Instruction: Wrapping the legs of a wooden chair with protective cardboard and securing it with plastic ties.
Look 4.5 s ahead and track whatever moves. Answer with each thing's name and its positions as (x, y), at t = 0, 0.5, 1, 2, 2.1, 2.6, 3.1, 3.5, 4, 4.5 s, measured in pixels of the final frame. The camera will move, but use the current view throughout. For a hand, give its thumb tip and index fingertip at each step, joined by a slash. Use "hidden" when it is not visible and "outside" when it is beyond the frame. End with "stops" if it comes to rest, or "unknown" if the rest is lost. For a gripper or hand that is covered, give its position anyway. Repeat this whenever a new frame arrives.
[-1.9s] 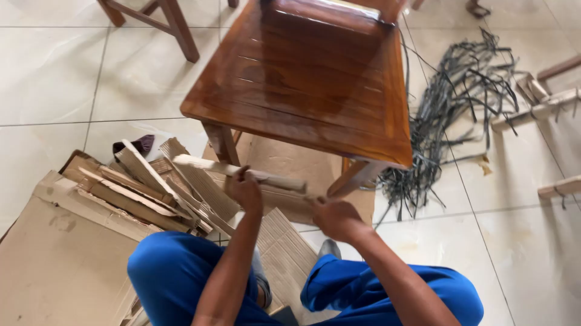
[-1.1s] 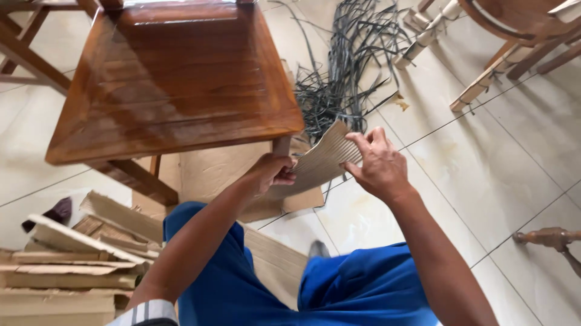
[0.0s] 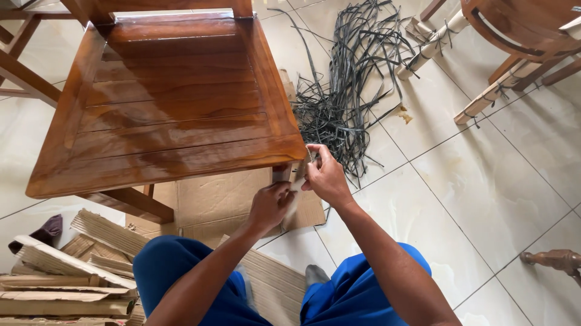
corrugated cardboard strip: (296, 186) (280, 185) (279, 182) (253, 186) (255, 185) (253, 187) (259, 198) stops
black plastic tie: hidden hidden hidden hidden hidden hidden hidden hidden (312, 182) (309, 196)
left hand: (291, 193)/(292, 189) (279, 185)/(272, 186) (276, 187)/(267, 166) (261, 192)/(242, 167) (265, 192)/(247, 166) (264, 195)/(247, 176) (288, 233)/(271, 219) (301, 261)/(300, 244) (298, 255)/(298, 239) (296, 259)/(298, 239)
right hand: (310, 167)/(306, 150) (294, 180)/(297, 163) (280, 184)/(284, 168) (241, 180)/(260, 173) (237, 183)/(258, 172) (241, 188)/(258, 179) (303, 194)/(310, 185) (324, 186)/(328, 179) (323, 191)/(318, 184) (320, 191)/(319, 192)

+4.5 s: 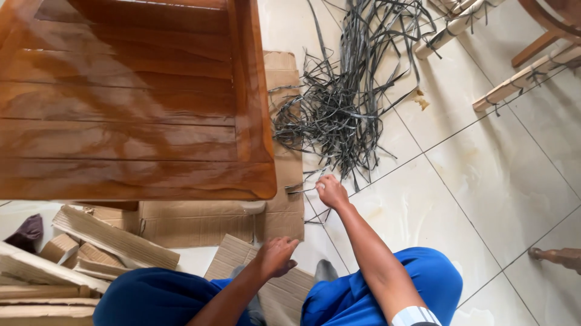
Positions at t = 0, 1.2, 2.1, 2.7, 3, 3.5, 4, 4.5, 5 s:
black plastic tie: (307, 190) (277, 207) (244, 211) (236, 215) (235, 216) (238, 212) (241, 214) (243, 220) (244, 224)
left hand: (293, 264)/(295, 242) (276, 216)/(270, 189) (252, 215)/(232, 191) (225, 206)/(220, 178) (225, 203)/(230, 198) (229, 222)/(228, 220) (238, 218)/(242, 217) (242, 232)/(244, 237) (252, 235)/(253, 236)
right hand: (319, 186)/(318, 186) (282, 208)/(277, 198) (263, 196)/(263, 202) (231, 233)/(255, 215) (229, 236)/(253, 215) (238, 219)/(257, 201) (255, 222)/(252, 220) (253, 229)/(251, 228) (248, 229)/(248, 227)

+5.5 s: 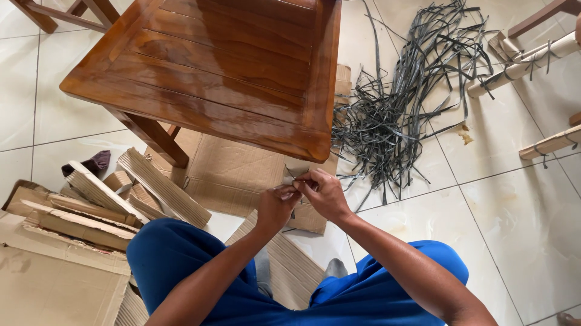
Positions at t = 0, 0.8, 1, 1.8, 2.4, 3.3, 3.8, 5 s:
left hand: (303, 194)/(301, 196) (294, 188)/(296, 184) (281, 170)/(293, 177) (300, 186)/(297, 181) (301, 189)/(296, 195) (294, 191)/(298, 189) (298, 185)/(301, 185) (302, 180)/(305, 178)
right hand: (295, 185)/(297, 183) (302, 182)/(301, 181) (302, 182)/(300, 181) (305, 183)/(302, 183) (314, 175)/(315, 173) (315, 173)/(319, 175) (308, 181)/(302, 177) (311, 184)/(309, 179)

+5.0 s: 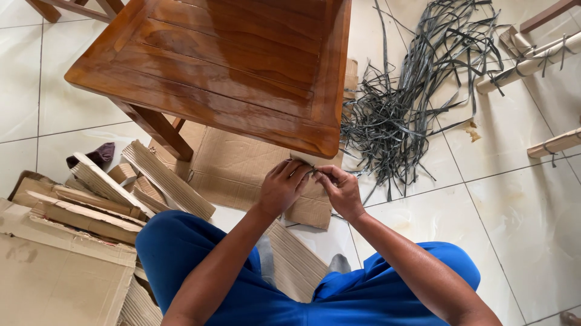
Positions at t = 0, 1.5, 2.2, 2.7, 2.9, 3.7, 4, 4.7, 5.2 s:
left hand: (308, 172)/(311, 169) (305, 173)/(308, 169) (304, 176)/(307, 171) (303, 176)/(304, 171) (302, 173)/(303, 170) (307, 175)/(310, 163) (323, 187)/(329, 177) (309, 235)/(310, 225) (312, 232)/(312, 221)
right hand: (317, 175)/(314, 171) (310, 176)/(310, 171) (310, 177)/(308, 173) (309, 180)/(311, 173) (314, 177)/(315, 172) (310, 181)/(311, 177) (342, 179)/(340, 177) (352, 174)/(356, 168) (352, 161)/(353, 161)

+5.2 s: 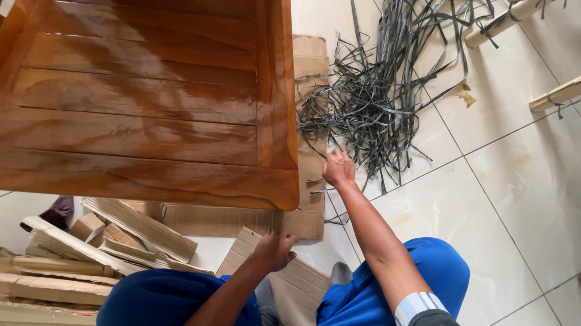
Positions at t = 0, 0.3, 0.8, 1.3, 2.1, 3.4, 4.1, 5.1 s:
black plastic tie: (318, 152) (311, 144) (329, 171) (313, 214) (300, 227) (322, 213) (294, 226) (293, 218)
left hand: (294, 254)/(293, 241) (293, 255)/(291, 244) (296, 238)/(301, 222) (298, 229)/(300, 231) (265, 240)/(266, 237) (229, 217)/(226, 218) (274, 229)/(272, 225) (261, 220)/(259, 213)
right hand: (329, 162)/(331, 161) (314, 165)/(309, 154) (314, 191)/(316, 194) (318, 210)/(317, 212) (333, 223)/(337, 223) (415, 217)/(417, 219) (333, 214)/(325, 190) (312, 217)/(313, 221)

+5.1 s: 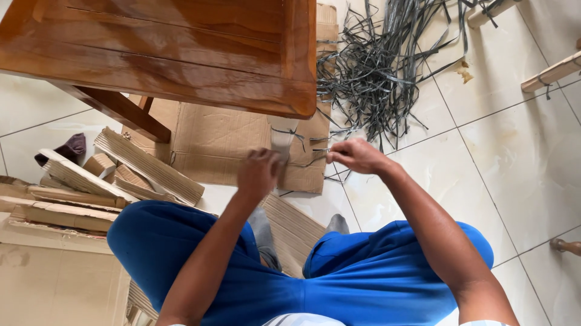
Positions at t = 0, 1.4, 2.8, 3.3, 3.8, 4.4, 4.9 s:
black plastic tie: (309, 163) (302, 160) (299, 163) (297, 161) (306, 160) (323, 154) (327, 154)
left hand: (278, 163)/(276, 159) (268, 142)/(278, 148) (268, 144)/(268, 139) (295, 160)/(293, 167) (299, 167)/(295, 165) (299, 185)/(298, 190) (307, 181)/(304, 168)
right hand: (329, 157)/(329, 163) (315, 159)/(315, 168) (305, 163)/(304, 163) (302, 165)/(302, 156) (306, 161)/(309, 148) (327, 145)/(328, 140) (328, 153)/(327, 144)

